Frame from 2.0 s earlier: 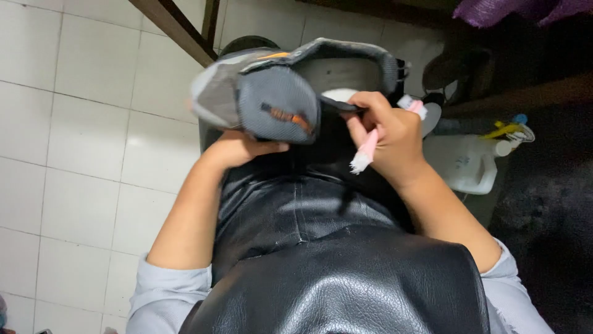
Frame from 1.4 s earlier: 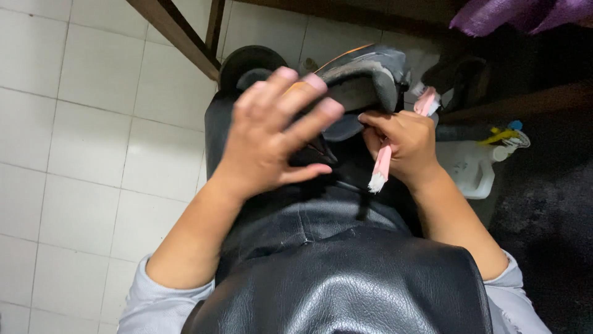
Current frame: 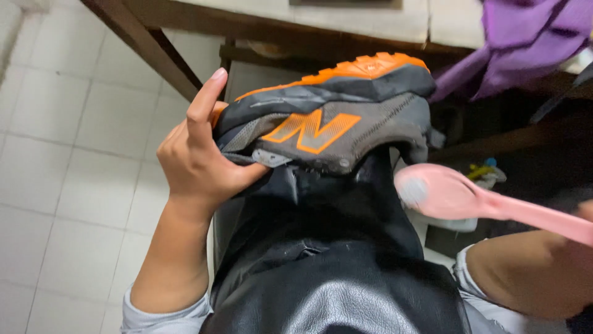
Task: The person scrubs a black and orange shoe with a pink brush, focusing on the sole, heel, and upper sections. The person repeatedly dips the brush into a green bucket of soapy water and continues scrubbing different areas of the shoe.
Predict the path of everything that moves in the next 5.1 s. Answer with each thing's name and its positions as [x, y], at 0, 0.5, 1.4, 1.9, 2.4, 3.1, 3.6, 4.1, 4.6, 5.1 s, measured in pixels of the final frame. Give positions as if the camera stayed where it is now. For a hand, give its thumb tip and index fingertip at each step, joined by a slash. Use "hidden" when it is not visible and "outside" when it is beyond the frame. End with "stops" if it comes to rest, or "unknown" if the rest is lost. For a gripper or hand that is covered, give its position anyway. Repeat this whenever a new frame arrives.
black and orange sneaker: [320, 119] outside outside outside [216, 19] [352, 165] [347, 158] [347, 157] stops
pink scrub brush: [514, 209] outside outside outside [426, 92] [399, 179] [397, 180] [398, 171] [437, 156] [436, 157]
left hand: [272, 143]/[216, 79] outside outside outside [173, 93]/[129, 53] [333, 182]/[313, 153] [327, 173]/[308, 163] [328, 170]/[308, 159] stops

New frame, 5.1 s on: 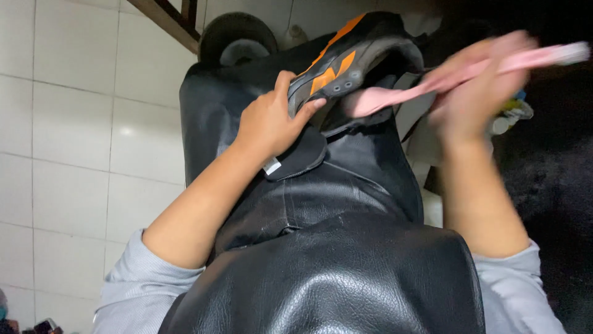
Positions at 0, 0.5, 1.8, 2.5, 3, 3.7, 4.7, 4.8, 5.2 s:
black and orange sneaker: [345, 76] [342, 83] [363, 88] [376, 85] [379, 82] [366, 87] [329, 86] [331, 87] [333, 88]
pink scrub brush: [463, 76] [404, 106] [427, 120] [455, 125] [505, 112] [448, 109] [429, 59] [409, 80] [376, 104]
left hand: [321, 102]/[294, 87] [323, 104]/[295, 85] [322, 111]/[304, 96] [337, 107]/[316, 91] [334, 102]/[311, 82] [330, 106]/[305, 87] [304, 107]/[279, 98] [306, 107]/[281, 97] [307, 107]/[285, 94]
right hand: [485, 51]/[465, 67] [437, 69]/[430, 81] [444, 91]/[430, 97] [498, 97]/[473, 104] [557, 83]/[526, 93] [483, 79]/[460, 90] [437, 38]/[408, 72] [436, 47]/[417, 68] [401, 61]/[383, 86]

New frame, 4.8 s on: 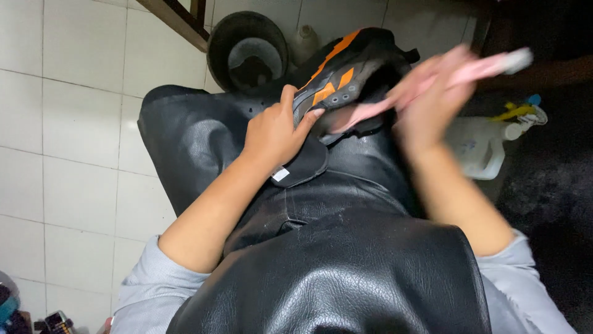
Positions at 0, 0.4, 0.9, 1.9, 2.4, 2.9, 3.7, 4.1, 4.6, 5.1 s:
black and orange sneaker: [345, 91] [347, 92] [356, 86] [350, 79] [352, 87] [353, 76] [348, 82] [337, 96] [339, 93] [343, 91]
pink scrub brush: [426, 88] [391, 112] [462, 82] [496, 52] [410, 126] [443, 144] [426, 147] [384, 139] [372, 162] [377, 149]
left hand: [319, 111]/[293, 100] [320, 111]/[297, 97] [326, 107]/[301, 96] [324, 105]/[301, 93] [331, 112]/[302, 89] [327, 98]/[309, 80] [318, 90]/[302, 85] [317, 101]/[290, 96] [322, 109]/[298, 93] [327, 112]/[298, 89]
right hand: [457, 56]/[435, 76] [420, 69]/[400, 93] [480, 51]/[457, 70] [537, 28]/[485, 45] [381, 111]/[393, 143] [420, 123]/[406, 145] [394, 119]/[393, 149] [351, 132]/[370, 144] [331, 189]/[363, 187] [335, 148]/[362, 152]

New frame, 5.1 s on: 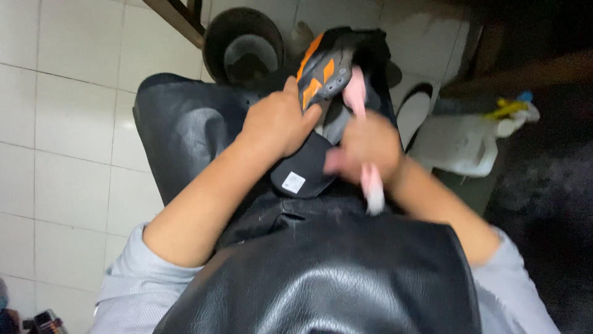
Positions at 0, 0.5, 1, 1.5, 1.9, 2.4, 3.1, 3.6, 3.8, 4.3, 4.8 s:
black and orange sneaker: [332, 85] [326, 80] [322, 101] [320, 98] [317, 97] [318, 95] [317, 95] [321, 96] stops
pink scrub brush: [364, 141] [369, 136] [371, 157] [366, 142] [359, 132] [372, 150] [358, 145] [378, 118] [378, 127] [409, 135] [431, 132]
left hand: [315, 105]/[288, 84] [311, 103]/[285, 83] [312, 113]/[277, 91] [313, 115]/[278, 93] [306, 114]/[277, 89] [307, 116]/[279, 89] [307, 115]/[281, 87] stops
right hand: [322, 140]/[349, 146] [337, 176]/[358, 171] [338, 165]/[362, 170] [345, 153]/[360, 155] [333, 149]/[356, 157] [348, 155]/[369, 171] [324, 155]/[350, 160] [371, 116]/[376, 139] [377, 115]/[376, 149] [400, 109]/[394, 153] [407, 106]/[404, 151]

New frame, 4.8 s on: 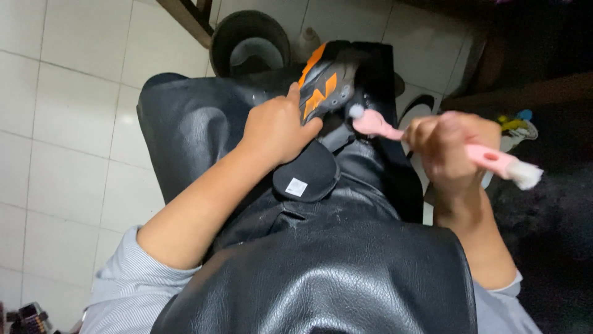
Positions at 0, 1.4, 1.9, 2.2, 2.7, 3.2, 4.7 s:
black and orange sneaker: [334, 100] [330, 110] [325, 100] [327, 101] [311, 108] [323, 112] [306, 127]
pink scrub brush: [440, 146] [445, 110] [504, 98] [521, 95] [435, 119] [472, 121] [537, 70]
left hand: [317, 120]/[292, 89] [312, 123]/[295, 92] [300, 116]/[293, 90] [302, 119]/[294, 107] [280, 121]/[299, 92] [294, 127]/[299, 92] [288, 112]/[290, 117]
right hand: [418, 119]/[412, 163] [498, 80]/[466, 108] [556, 86]/[503, 111] [571, 77]/[519, 99] [533, 101]/[467, 114] [527, 88]/[489, 123] outside/[549, 81]

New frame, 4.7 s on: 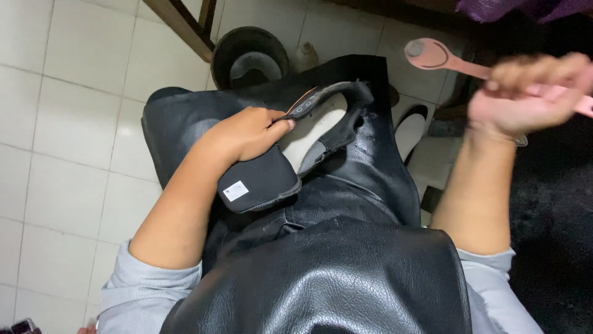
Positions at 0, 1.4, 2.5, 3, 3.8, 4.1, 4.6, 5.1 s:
black and orange sneaker: [306, 137] [304, 151] [309, 147] [319, 177] [313, 179] [315, 182] stops
pink scrub brush: [519, 82] [526, 111] [524, 137] [507, 75] [482, 109] [496, 102] [445, 111] [478, 93]
left hand: [289, 123]/[290, 128] [292, 128]/[276, 147] [292, 140]/[309, 109] [298, 153]/[304, 164] [292, 160]/[305, 166] [291, 160]/[306, 164] [289, 160]/[315, 161] [290, 160]/[311, 164]
right hand: [584, 75]/[530, 91] [574, 107]/[555, 125] [575, 134]/[564, 159] [592, 58]/[538, 78] [565, 52]/[527, 89] [558, 58]/[541, 90] [532, 56]/[487, 99] [559, 57]/[520, 86]

